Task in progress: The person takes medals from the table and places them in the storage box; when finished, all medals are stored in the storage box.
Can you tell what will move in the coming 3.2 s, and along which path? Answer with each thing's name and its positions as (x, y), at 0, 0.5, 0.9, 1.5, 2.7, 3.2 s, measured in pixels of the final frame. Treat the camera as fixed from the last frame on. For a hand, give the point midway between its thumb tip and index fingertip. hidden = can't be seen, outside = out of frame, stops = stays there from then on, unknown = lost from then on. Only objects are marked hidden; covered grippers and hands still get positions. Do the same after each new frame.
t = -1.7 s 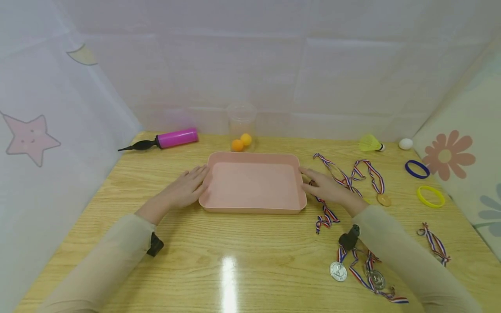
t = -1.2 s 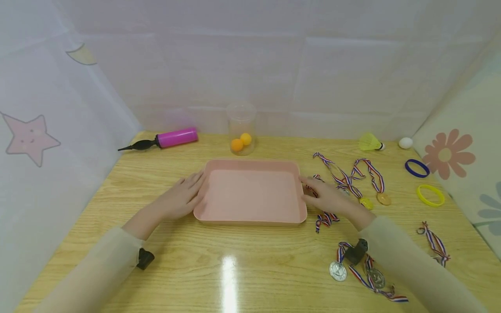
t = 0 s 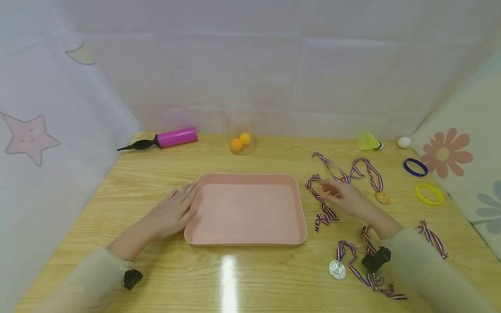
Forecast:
silver medal with striped ribbon: hidden hidden hidden (344, 190) (349, 168) hidden
right hand: (313, 191) (332, 193) (332, 191) (333, 194) (334, 150) unknown

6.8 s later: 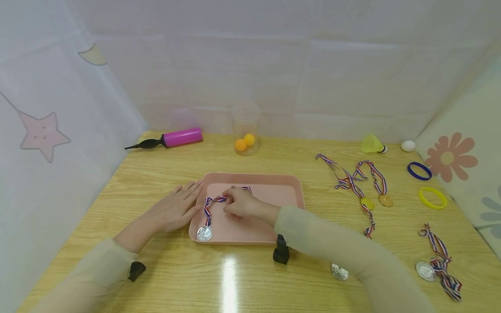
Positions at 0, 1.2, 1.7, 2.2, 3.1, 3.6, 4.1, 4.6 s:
gold medal with striped ribbon: (367, 203) (367, 203) (367, 203) (367, 203) (366, 207) (363, 194) (360, 184) (357, 169)
right hand: (216, 202) (245, 174) (322, 171) (355, 190) (355, 203) (356, 187) (351, 175) (347, 158)

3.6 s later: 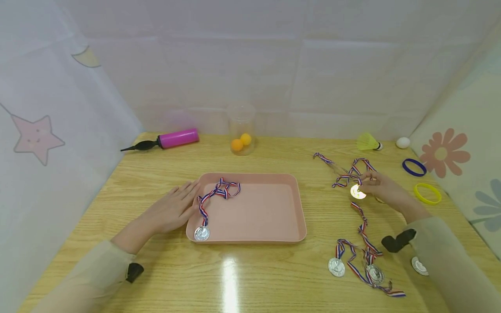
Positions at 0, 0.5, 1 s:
gold medal with striped ribbon: (358, 191) (355, 181) (352, 167)
right hand: (352, 184) (346, 173) (342, 155)

